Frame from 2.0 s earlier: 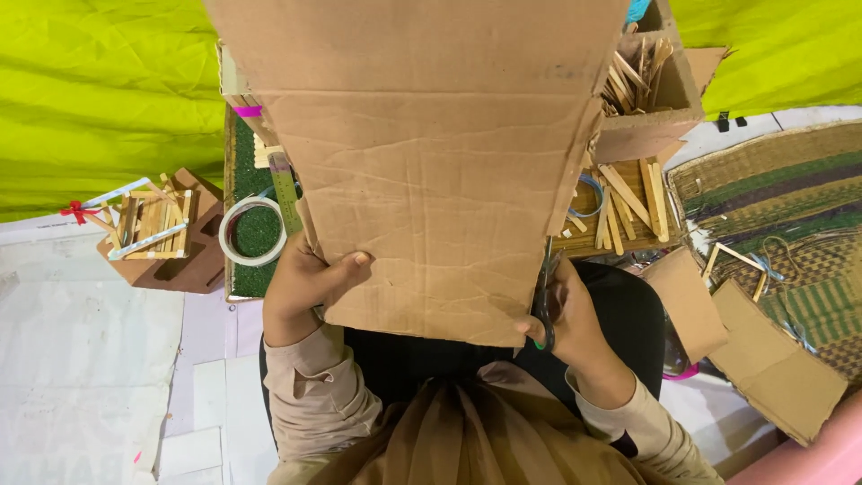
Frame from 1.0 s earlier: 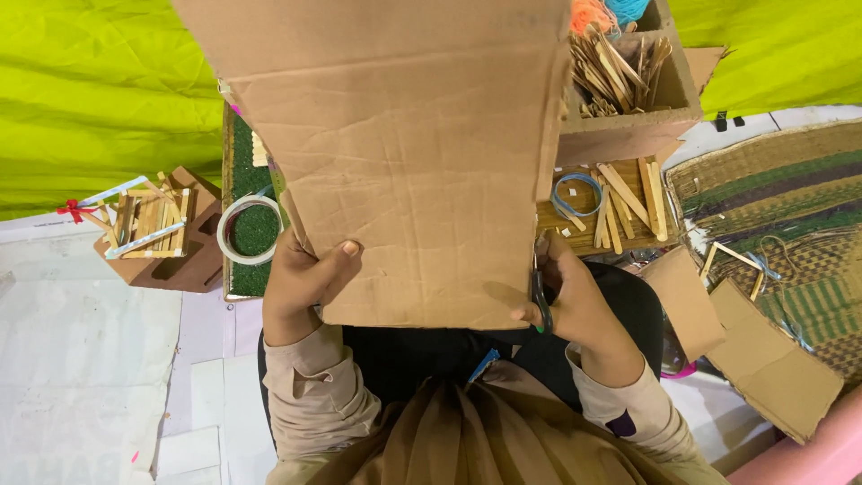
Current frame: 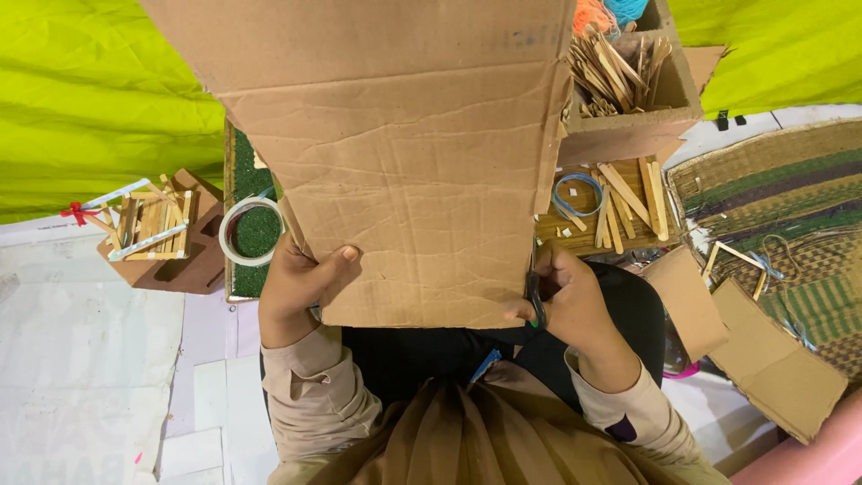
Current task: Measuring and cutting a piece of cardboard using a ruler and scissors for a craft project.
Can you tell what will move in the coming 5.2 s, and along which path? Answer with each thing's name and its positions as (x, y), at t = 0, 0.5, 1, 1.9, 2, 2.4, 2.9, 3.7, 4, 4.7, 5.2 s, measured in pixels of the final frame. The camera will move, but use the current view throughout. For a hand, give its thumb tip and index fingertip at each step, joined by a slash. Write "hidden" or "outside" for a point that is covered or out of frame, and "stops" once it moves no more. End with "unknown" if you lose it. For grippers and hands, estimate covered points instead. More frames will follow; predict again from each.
large brown cardboard sheet: (401, 162) (431, 173) (427, 173) (449, 187) (448, 190) (443, 190) (448, 193) (465, 200) (464, 202) (481, 208) (478, 211)
black-handled scissors: (533, 283) (546, 287) (542, 280) (549, 280) (548, 281) (547, 271) (550, 270) (568, 274) (566, 271) (584, 272) (578, 266)
left hand: (355, 258)/(346, 235) (359, 268)/(362, 254) (362, 271)/(363, 251) (366, 275)/(371, 256) (368, 277)/(372, 258) (368, 277)/(374, 259) (370, 280)/(377, 259) (376, 288)/(385, 265) (376, 288)/(383, 267) (380, 292)/(387, 273) (380, 289)/(384, 276)
right hand: (501, 307)/(534, 283) (509, 310)/(546, 272) (507, 297)/(543, 277) (517, 291)/(553, 265) (512, 293)/(546, 258) (516, 281)/(553, 262) (521, 276)/(557, 260) (525, 284)/(587, 212) (526, 282)/(588, 217) (538, 300)/(597, 205) (540, 286)/(598, 221)

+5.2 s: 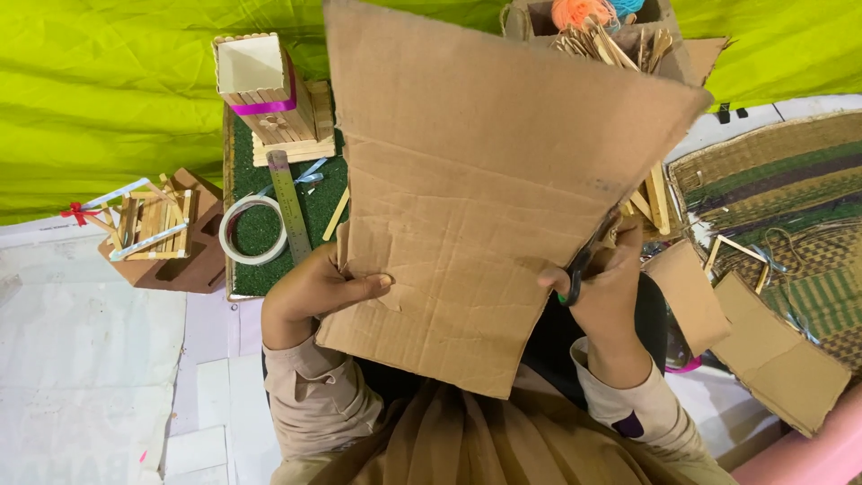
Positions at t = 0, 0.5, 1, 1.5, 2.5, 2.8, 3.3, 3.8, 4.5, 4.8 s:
large brown cardboard sheet: (478, 209) (474, 199) (409, 252) (418, 263) (416, 262) (431, 274) (431, 275) (436, 286) (439, 288) (449, 285)
black-handled scissors: (580, 264) (580, 253) (508, 260) (525, 279) (520, 274) (533, 291) (542, 288) (546, 291) (550, 292) (567, 295)
left hand: (380, 288)/(385, 276) (380, 294)/(385, 273) (303, 219)/(281, 202) (334, 231)/(295, 206) (336, 232)/(298, 209) (345, 242)/(309, 215) (353, 247)/(320, 217) (357, 251)/(330, 229) (363, 257)/(334, 233) (376, 255)/(350, 226)
right hand: (542, 284)/(600, 218) (546, 272)/(596, 217) (479, 290)/(519, 231) (498, 315)/(519, 229) (488, 304)/(521, 228) (507, 326)/(536, 221) (516, 322)/(541, 228) (517, 316)/(554, 237) (518, 320)/(554, 230) (527, 330)/(552, 218)

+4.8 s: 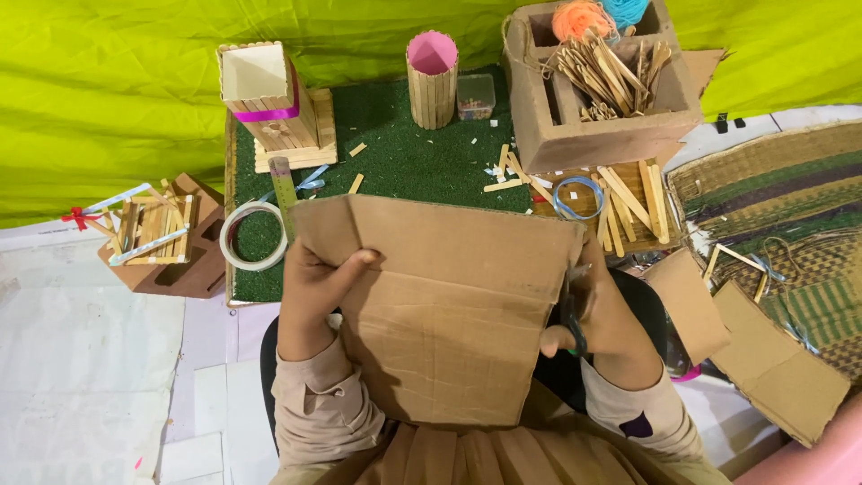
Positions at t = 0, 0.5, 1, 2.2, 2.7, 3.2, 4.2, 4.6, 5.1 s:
large brown cardboard sheet: (451, 299) (449, 299) (456, 300) (481, 310) (428, 252) (321, 176) (578, 186) (577, 267) (484, 274)
black-handled scissors: (568, 313) (560, 294) (568, 288) (622, 306) (713, 260) (722, 309) (776, 286) (739, 250) (592, 184)
left hand: (379, 269)/(353, 239) (388, 264)/(363, 241) (389, 269)/(369, 251) (432, 278)/(413, 271) (340, 236)/(320, 239) (193, 258)/(168, 253) (265, 334)/(307, 219) (336, 219)/(333, 203) (351, 213)/(342, 206)
right hand: (529, 347)/(554, 234) (530, 319)/(579, 251) (537, 308)/(589, 236) (590, 330)/(618, 262) (669, 266)/(721, 236) (698, 294)/(733, 290) (756, 258)/(757, 212) (714, 249)/(746, 216) (549, 210)/(571, 180)

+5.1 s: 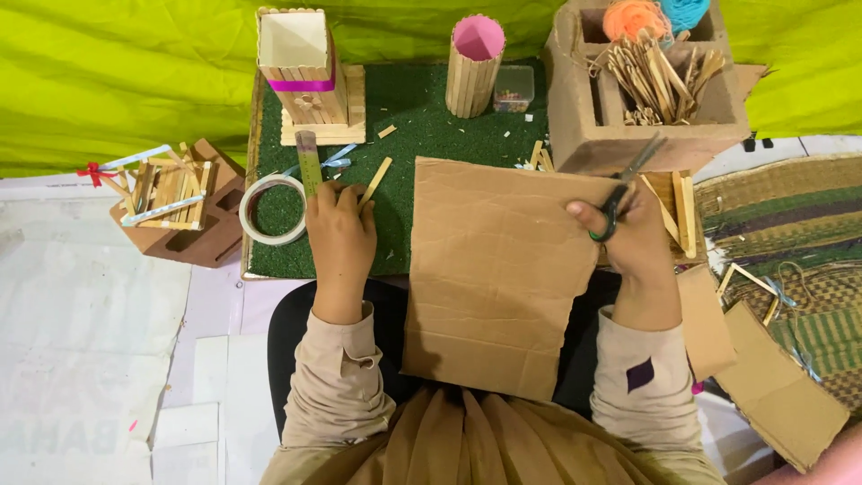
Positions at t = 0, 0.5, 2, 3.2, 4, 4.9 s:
large brown cardboard sheet: (498, 273) (480, 283) (480, 291) (480, 288) (455, 256) (453, 256)
black-handled scissors: (620, 193) (583, 184) (578, 196) (571, 193) (556, 245) (524, 358)
wooden popsicle stick: (376, 182) (398, 184) (431, 187) (434, 188) (374, 167) (367, 181)
left hand: (371, 199)/(362, 191) (369, 199)/(381, 194) (422, 197)/(384, 183) (423, 196)/(399, 185) (366, 177)/(339, 172) (364, 173)/(341, 169)
right hand: (572, 214)/(598, 187) (543, 207)/(559, 183) (541, 213)/(558, 193) (526, 206)/(555, 172) (525, 250)/(538, 225) (507, 389)/(519, 367)

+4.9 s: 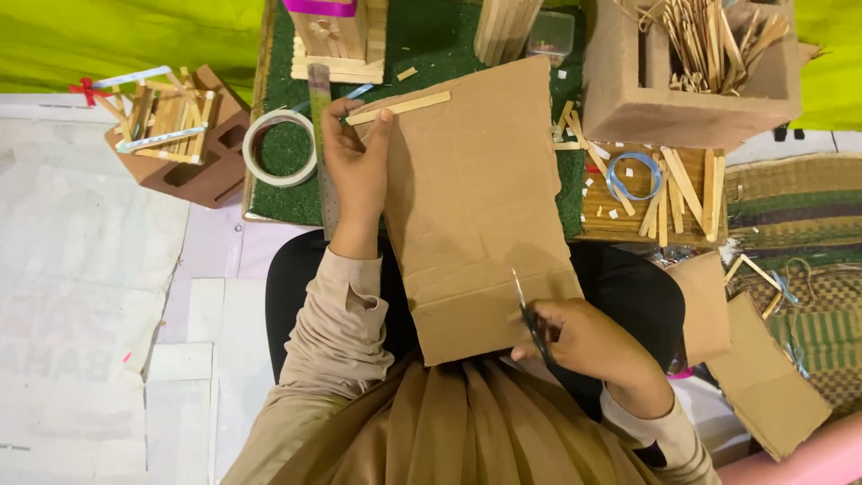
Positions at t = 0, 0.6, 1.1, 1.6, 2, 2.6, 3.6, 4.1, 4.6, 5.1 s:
large brown cardboard sheet: (471, 209) (476, 207) (477, 201) (476, 194) (477, 187) (472, 204) (466, 171) (464, 170) (469, 164) (473, 140)
black-handled scissors: (531, 321) (507, 293) (507, 296) (507, 304) (508, 308) (549, 310) (496, 310) (572, 254) (568, 162) (576, 139)
wooden popsicle stick: (399, 108) (400, 110) (402, 108) (402, 108) (401, 104) (403, 82) (444, 247) (445, 251) (443, 257) (451, 214)
left hand: (386, 108)/(362, 100) (388, 110)/(363, 106) (392, 110)/(366, 105) (391, 108)/(366, 102) (390, 107)/(365, 104) (392, 90)/(370, 64) (423, 247)/(424, 241) (425, 252)/(423, 246) (422, 254)/(422, 250) (440, 210)/(436, 205)
right hand: (511, 348)/(524, 329) (486, 313)/(500, 314) (487, 315)/(500, 318) (490, 321)/(502, 323) (492, 328)/(504, 329) (521, 330)/(538, 319) (507, 295)/(487, 282) (531, 236)/(563, 214) (536, 154)/(579, 135) (543, 115)/(587, 111)

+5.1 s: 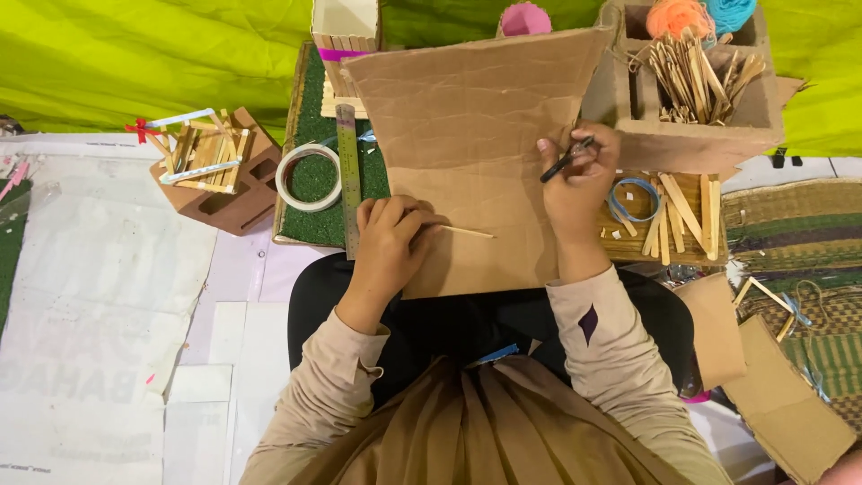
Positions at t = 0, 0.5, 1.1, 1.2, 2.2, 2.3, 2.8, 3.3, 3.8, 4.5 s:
large brown cardboard sheet: (474, 162) (482, 121) (483, 117) (481, 117) (483, 126) stops
black-handled scissors: (568, 159) (572, 136) (550, 144) (548, 149) (502, 290) (503, 285) (481, 272) (460, 277) (459, 276) (468, 289)
wooden popsicle stick: (455, 229) (448, 212) (442, 208) (440, 208) (443, 213) stops
metal ruler: (349, 181) (349, 181) (349, 181) (349, 181) (349, 181) (349, 181) (349, 181) (349, 181) (360, 173) (466, 199)
left hand: (444, 226)/(441, 220) (430, 212)/(436, 211) (470, 261)/(446, 210) (471, 261)/(445, 211) (474, 266)/(446, 215) (474, 266)/(447, 215) (465, 266)/(446, 216) (383, 222)/(373, 191) (359, 219)/(353, 202) (441, 247)/(443, 226)
right hand: (538, 138)/(577, 134) (549, 114)/(587, 109) (528, 137)/(562, 119) (528, 144)/(558, 125) (480, 311)/(481, 294) (481, 302)/(490, 288) (452, 280)/(474, 249) (431, 294)/(455, 241) (432, 292)/(454, 242) (445, 317)/(473, 270)

